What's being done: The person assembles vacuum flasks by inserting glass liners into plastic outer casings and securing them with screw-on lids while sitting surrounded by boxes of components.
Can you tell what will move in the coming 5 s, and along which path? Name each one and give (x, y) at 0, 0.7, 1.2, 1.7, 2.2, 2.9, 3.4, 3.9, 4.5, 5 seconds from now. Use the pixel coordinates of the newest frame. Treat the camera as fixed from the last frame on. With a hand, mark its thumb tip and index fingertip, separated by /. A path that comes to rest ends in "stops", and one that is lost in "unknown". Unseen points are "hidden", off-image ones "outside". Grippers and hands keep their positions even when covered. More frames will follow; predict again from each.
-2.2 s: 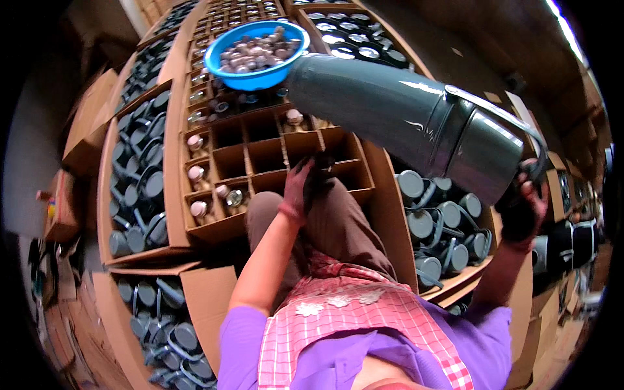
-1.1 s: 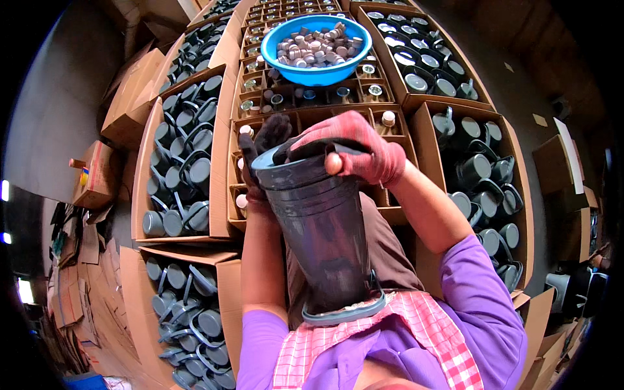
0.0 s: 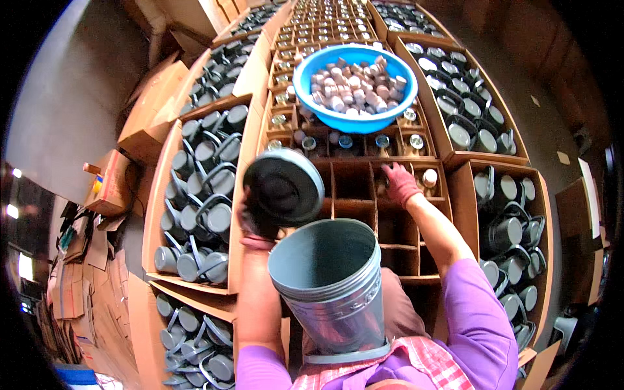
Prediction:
grey-blue plastic flask casing: (333, 292) (345, 305) (357, 326) (363, 348) (367, 335) (375, 338) (370, 341) (363, 329) outside (403, 385)
round grey-blue screw-on base lid: (284, 187) (216, 174) (230, 205) (366, 247) (364, 239) (366, 245) (386, 244) (358, 242) (411, 339) (420, 326)
silvered glass liner: (386, 185) (323, 138) (353, 265) hidden hidden hidden hidden hidden hidden hidden
left hand: (240, 188)/(259, 174) (254, 159)/(284, 135) (236, 198)/(261, 167) (316, 309)/(325, 245) (308, 289)/(340, 239) (321, 289)/(343, 247) (378, 290)/(374, 246) (304, 257)/(335, 236) (395, 282)/(411, 290) (372, 278)/(391, 287)
right hand: (390, 190)/(382, 167) (440, 181)/(393, 115) (378, 273)/(347, 222) (439, 197)/(375, 179) (431, 189)/(381, 193) (441, 210)/(383, 180) (439, 184)/(366, 175) (407, 289)/(381, 237) (413, 333)/(416, 304) (429, 325)/(426, 298)

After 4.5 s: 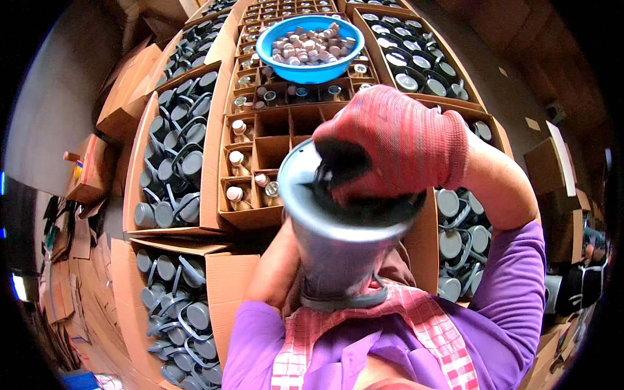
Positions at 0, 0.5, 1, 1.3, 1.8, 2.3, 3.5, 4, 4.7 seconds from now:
grey-blue plastic flask casing: (343, 244) (351, 248) (282, 226) (315, 213) (501, 185) (458, 154) (441, 166) stops
grey-blue plastic flask casing: hidden hidden hidden hidden hidden hidden (522, 154) (289, 182) (247, 230)
round grey-blue screw-on base lid: (346, 190) (356, 185) (218, 169) (225, 153) (439, 136) hidden hidden hidden hidden
round grey-blue screw-on base lid: hidden hidden hidden hidden hidden hidden hidden (230, 96) (217, 174)
left hand: (337, 172)/(357, 186) (319, 175)/(339, 187) (239, 222)/(257, 206) (251, 206)/(275, 187) (450, 173)/(465, 174) (446, 208)/(445, 207) (418, 186)/(423, 186) (246, 165)/(266, 146) (181, 179)/(219, 137)
right hand: (346, 183)/(339, 150) (363, 181)/(353, 156) (376, 294)/(350, 254) (388, 287)/(401, 228) (539, 236)/(560, 220) (456, 168)/(458, 137) (573, 185)/(578, 178) (384, 262)/(372, 264) (229, 171)/(216, 165)

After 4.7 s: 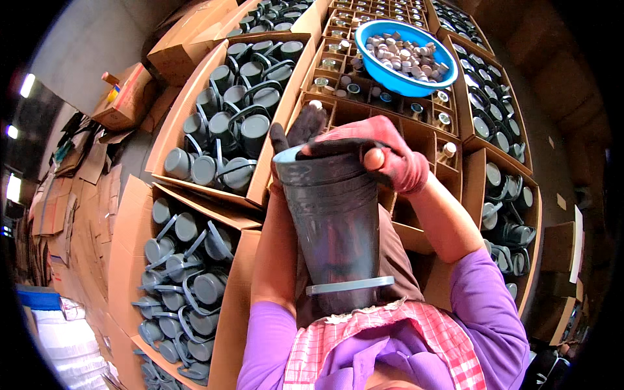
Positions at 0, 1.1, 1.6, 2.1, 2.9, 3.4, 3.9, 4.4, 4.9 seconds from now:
grey-blue plastic flask casing: (336, 229) (285, 233) (291, 231) (313, 229) (375, 218) (391, 217) (390, 219) (378, 227) (382, 217)
round grey-blue screw-on base lid: (322, 156) (277, 135) (267, 126) (265, 132) (248, 120) (427, 140) (427, 148) (400, 149) (416, 146)
silvered glass liner: (331, 181) (331, 181) (329, 194) (365, 126) (417, 139) hidden hidden hidden hidden
left hand: (264, 143)/(328, 115) (276, 166)/(266, 124) (260, 138)/(249, 112) (279, 148)/(284, 136) (304, 112)/(313, 87) (405, 180)/(397, 128) (402, 215)/(413, 136) (383, 203)/(378, 142) (415, 160)/(414, 135)
right hand: (366, 164)/(323, 145) (316, 173)/(328, 160) (323, 197)/(326, 191) (348, 104)/(347, 60) (421, 137)/(386, 112) (476, 112)/(432, 101) (461, 219)/(439, 131) (453, 147)/(405, 126) (460, 112)/(407, 101)

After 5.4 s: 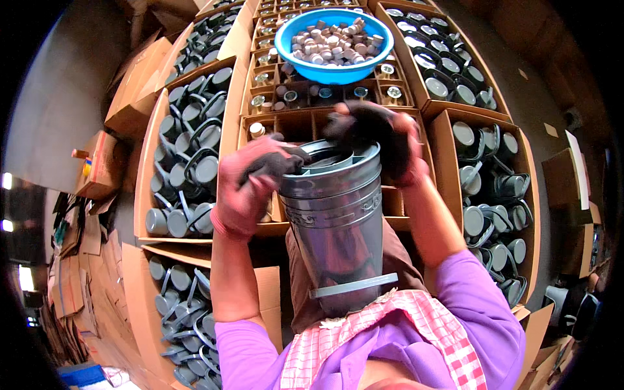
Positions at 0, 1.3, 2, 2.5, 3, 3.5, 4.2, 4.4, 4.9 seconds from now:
grey-blue plastic flask casing: (339, 234) (349, 223) (509, 224) (517, 192) (493, 182) stops
grey-blue plastic flask casing: hidden hidden hidden hidden (510, 188) (560, 179) (355, 203) (335, 212) (366, 233)
round grey-blue screw-on base lid: (329, 159) (343, 148) (496, 136) hidden hidden hidden hidden hidden hidden
round grey-blue screw-on base lid: hidden hidden hidden hidden hidden hidden (306, 147) (295, 138) (383, 164)
left hand: (300, 177)/(311, 154) (307, 231)/(317, 217) (441, 201)/(447, 190) (425, 210)/(430, 199) (434, 215)/(437, 206) (438, 189)/(444, 193) (307, 192)/(323, 182) (319, 196)/(335, 191) (333, 200)/(344, 201)
right hand: (406, 113)/(334, 101) (430, 272)/(435, 211) (528, 292)/(537, 289) (530, 186)/(536, 181) (511, 184)/(519, 191) (575, 204)/(578, 202) (412, 283)/(425, 267) (395, 301)/(398, 286) (365, 174)/(369, 149)

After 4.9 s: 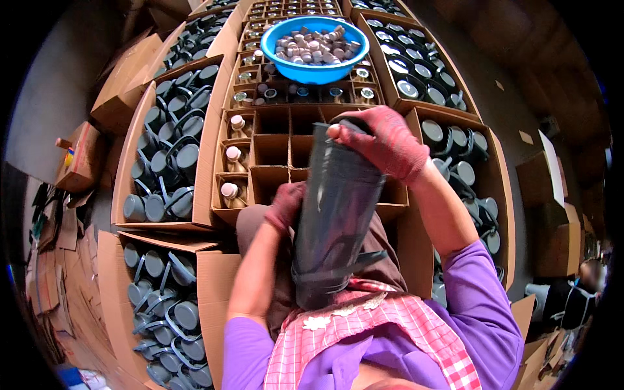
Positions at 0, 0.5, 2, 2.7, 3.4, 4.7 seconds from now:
grey-blue plastic flask casing: (336, 210) (292, 201) (307, 201) (318, 192) (326, 196) (286, 193)
round grey-blue screw-on base lid: (349, 135) (277, 137) (209, 89) (238, 77) (333, 120) (274, 128)
silvered glass liner: (376, 125) (376, 125) (295, 63) (315, 157) hidden hidden
left hand: (305, 183)/(316, 187) (163, 119)/(200, 75) (245, 83)/(261, 71) (220, 108)/(209, 86) (345, 172)/(348, 107) (241, 138)/(254, 127)
right hand: (333, 140)/(338, 125) (305, 100)/(299, 83) (389, 38)/(353, 4) (339, 91)/(314, 80) (381, 100)/(329, 102) (328, 130)/(281, 116)

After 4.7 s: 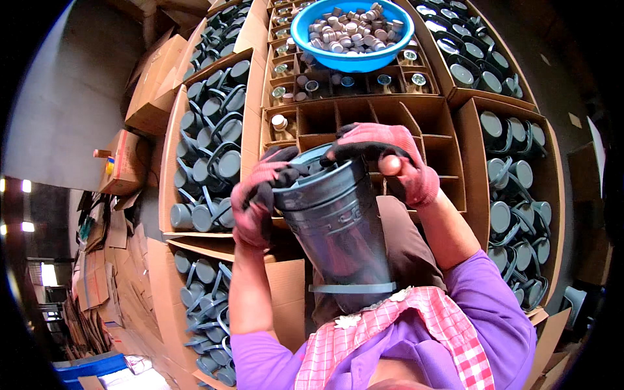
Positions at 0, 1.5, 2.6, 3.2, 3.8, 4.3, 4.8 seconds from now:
grey-blue plastic flask casing: (336, 234) (434, 244) (445, 213) (560, 198) (539, 182) hidden hidden
grey-blue plastic flask casing: hidden hidden (543, 144) (543, 144) (538, 135) (591, 153) (399, 209)
round grey-blue screw-on base lid: (317, 171) (479, 180) (398, 142) hidden hidden hidden hidden
left hand: (276, 203)/(292, 171) (394, 235)/(399, 216) (355, 211)/(396, 214) (410, 174)/(422, 178) (412, 181)/(421, 184) (449, 169)/(457, 175) (357, 185)/(372, 185)
right hand: (385, 174)/(325, 138) (466, 178)/(466, 152) (495, 291)/(506, 281) (589, 210)/(594, 215) (521, 160)/(527, 145) (597, 185)/(602, 186) (446, 279)/(447, 256)

